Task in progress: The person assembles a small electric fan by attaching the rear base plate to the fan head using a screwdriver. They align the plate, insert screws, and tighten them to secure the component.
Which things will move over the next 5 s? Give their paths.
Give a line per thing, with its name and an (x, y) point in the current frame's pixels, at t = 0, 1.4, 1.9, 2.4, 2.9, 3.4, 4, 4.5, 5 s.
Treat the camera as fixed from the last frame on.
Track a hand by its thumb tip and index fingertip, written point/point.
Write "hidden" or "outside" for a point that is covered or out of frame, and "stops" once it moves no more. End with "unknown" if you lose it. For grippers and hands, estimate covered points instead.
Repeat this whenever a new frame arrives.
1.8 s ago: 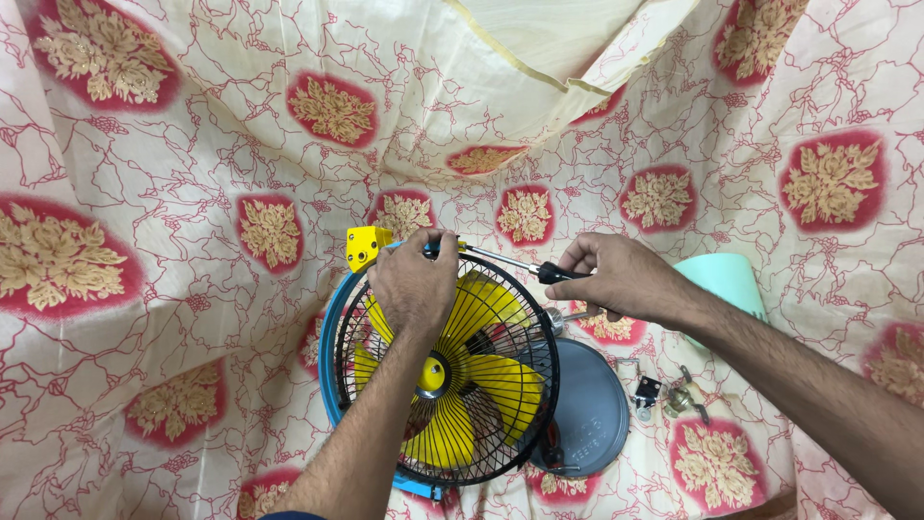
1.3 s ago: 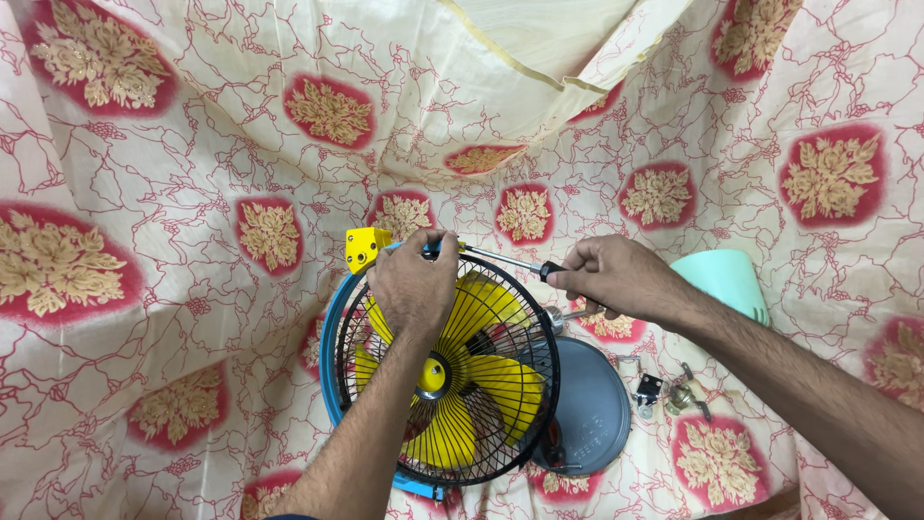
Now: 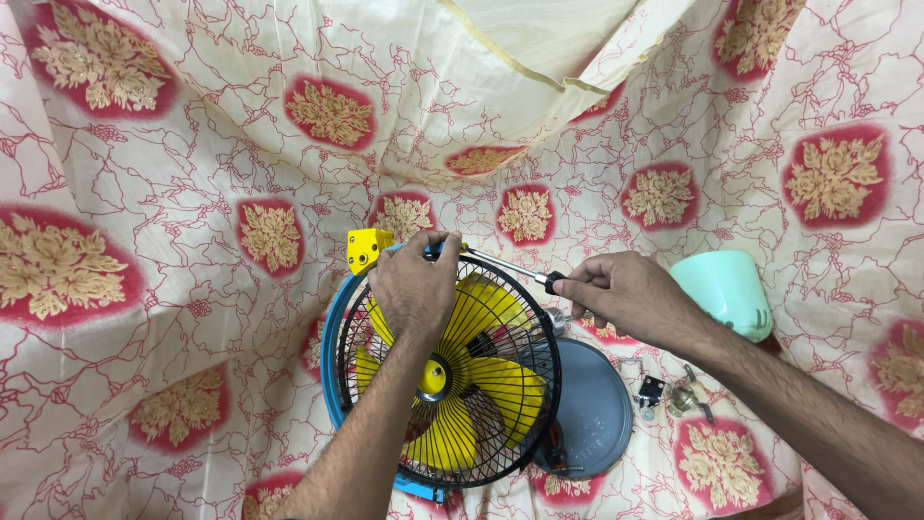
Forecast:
yellow-bladed fan head with blue arm: (439, 370) (437, 370) (438, 371) (440, 373) (439, 374) (438, 373) (438, 373) (450, 371) (463, 378)
black-handled screwdriver: (556, 282) (555, 258) (554, 258) (553, 262) (562, 273) (545, 262) (562, 294) (623, 314) (622, 341)
left hand: (459, 237)/(445, 241) (452, 237)/(438, 239) (450, 236)/(437, 239) (449, 238)/(438, 241) (450, 239)/(441, 243) (449, 239)/(437, 242) (451, 237)/(438, 239) (513, 259)/(494, 245) (533, 276)/(515, 261)
right hand: (561, 291)/(575, 306) (560, 272)/(575, 259) (559, 280)/(577, 262) (553, 283)/(563, 265) (544, 258)/(551, 285) (547, 274)/(572, 278) (535, 273)/(546, 312) (624, 331)/(627, 327) (621, 364)/(625, 339)

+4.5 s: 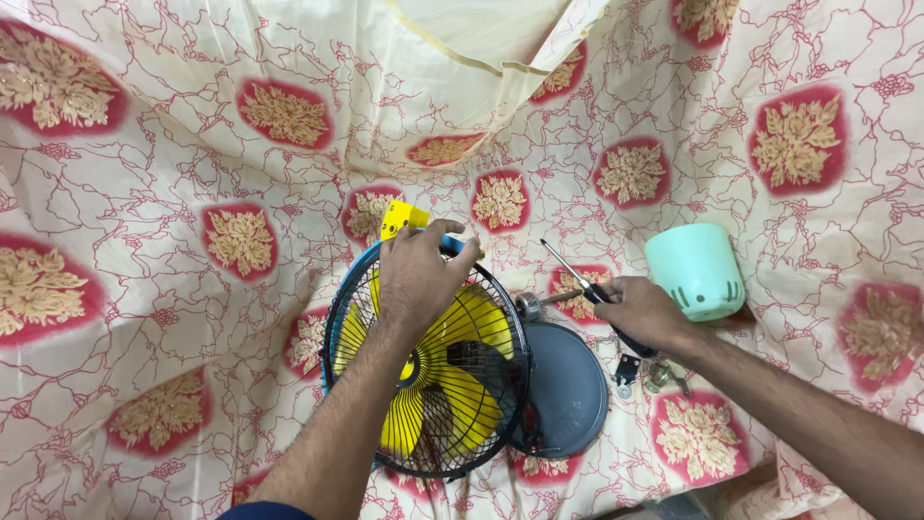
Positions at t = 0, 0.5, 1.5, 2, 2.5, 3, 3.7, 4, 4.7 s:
yellow-bladed fan head with blue arm: (422, 361) (433, 367) (447, 334) (442, 278) (429, 219) (409, 259) (374, 291) (381, 300) (418, 331)
black-handled screwdriver: (596, 295) (615, 320) (575, 311) (546, 304) stops
left hand: (477, 246)/(460, 234) (497, 262)/(481, 249) (373, 320)/(356, 324) (388, 287)/(364, 260) (387, 266)/(342, 187) (373, 318)/(315, 256) (323, 382)/(293, 334) (315, 324)/(301, 275) (433, 321)/(396, 260)
right hand: (599, 311)/(604, 307) (600, 345)/(605, 320) (504, 231)/(489, 247) (524, 185)/(507, 201) (533, 169)/(519, 172) (498, 233)/(502, 235) (421, 246)/(441, 258) (437, 264)/(449, 264) (498, 313)/(503, 311)

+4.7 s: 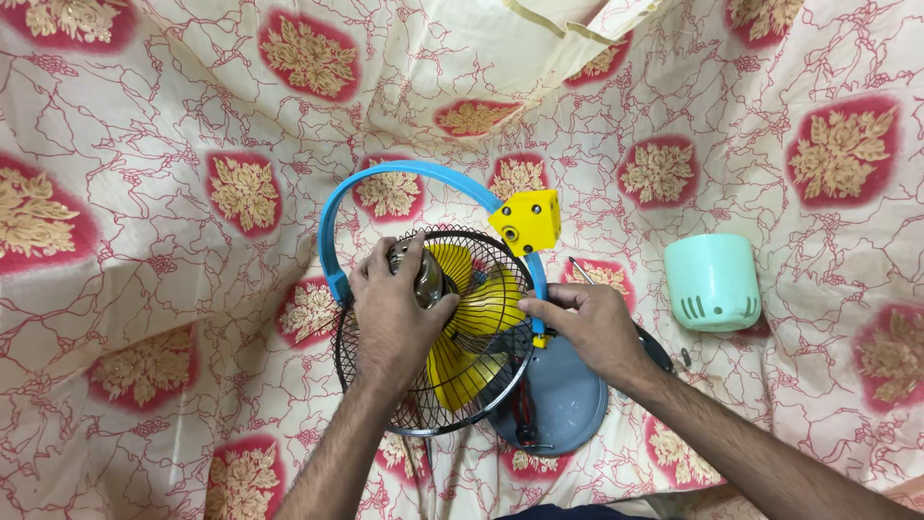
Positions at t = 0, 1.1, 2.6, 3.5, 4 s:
yellow-bladed fan head with blue arm: (437, 318) (440, 314) (414, 267) stops
left hand: (455, 308)/(420, 238) (391, 339)/(376, 345) (465, 324)/(452, 298) (486, 334)/(498, 342) (491, 326)/(506, 326)
right hand: (528, 307)/(530, 304) (545, 314)/(539, 298) (486, 317)/(494, 307) (499, 319)/(502, 309) (506, 316)/(511, 311)

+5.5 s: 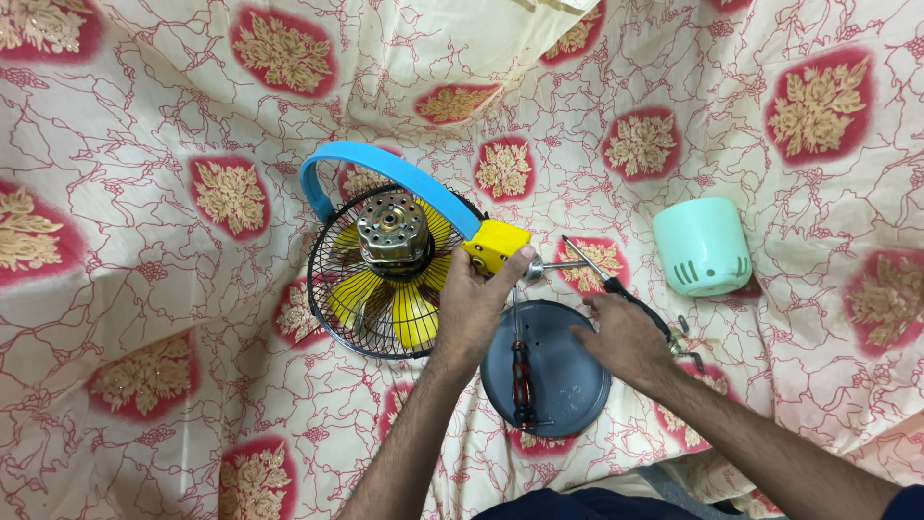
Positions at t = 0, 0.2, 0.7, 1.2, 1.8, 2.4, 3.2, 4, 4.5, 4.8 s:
yellow-bladed fan head with blue arm: (400, 260) (401, 262) (403, 262) (400, 260) (401, 257) (399, 259) (407, 259) (419, 258) stops
round grey base plate: (544, 368) (547, 369) (572, 338) (585, 301) (563, 299) (608, 283) (551, 250) (575, 266) stops
left hand: (524, 249)/(501, 241) (518, 244)/(503, 243) (520, 241)/(504, 244) (517, 240)/(504, 241) (522, 238)/(506, 242) (518, 242)/(493, 232) (532, 285)/(495, 211) (515, 278)/(495, 213) stops
right hand: (572, 331)/(590, 302) (588, 327)/(590, 320) (605, 285)/(607, 283) (598, 264)/(610, 252) (585, 308)/(564, 267) (652, 250)/(647, 242) (552, 227)/(539, 220) (542, 216)/(525, 211) stops

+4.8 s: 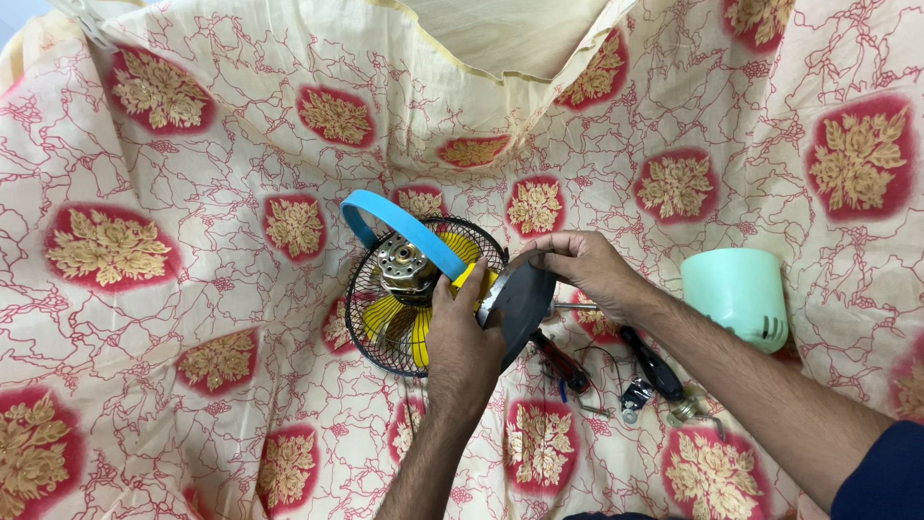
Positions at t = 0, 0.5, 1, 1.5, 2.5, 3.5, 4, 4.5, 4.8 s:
round grey base plate: (520, 306) (517, 302) (515, 302) (516, 300) (517, 296) (519, 292) stops
red and black screwdriver: (556, 360) (561, 366) (606, 345) (587, 333) (587, 333) hidden hidden hidden hidden
right hand: (536, 259)/(519, 258) (543, 358)/(551, 330) (598, 364)/(619, 361) (538, 352)/(542, 340) (545, 356)/(554, 346) (535, 301)/(528, 291) (536, 293)/(528, 286) (539, 302)/(531, 296) (532, 291)/(525, 288)

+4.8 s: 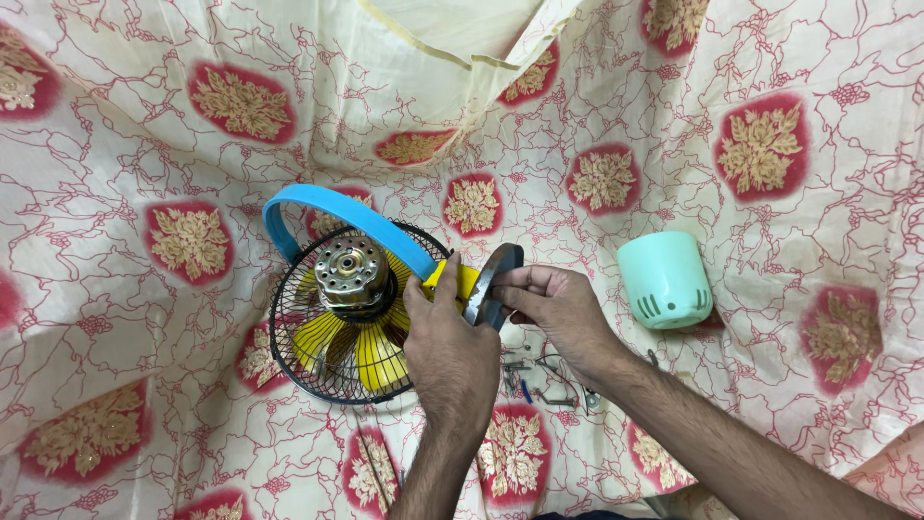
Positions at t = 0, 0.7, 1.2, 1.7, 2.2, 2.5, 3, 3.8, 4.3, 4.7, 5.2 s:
black-handled screwdriver: (635, 342) (635, 342) hidden hidden hidden hidden hidden hidden hidden (572, 314) (575, 318)
right hand: (506, 289)/(494, 287) (499, 298)/(498, 292) (497, 285)/(493, 308) (499, 286)/(496, 305) (496, 285)/(494, 310) (499, 281)/(493, 305) (497, 287)/(494, 298) (498, 292)/(496, 299) (501, 303)/(498, 290) (566, 339)/(578, 324) (565, 357)/(587, 340)

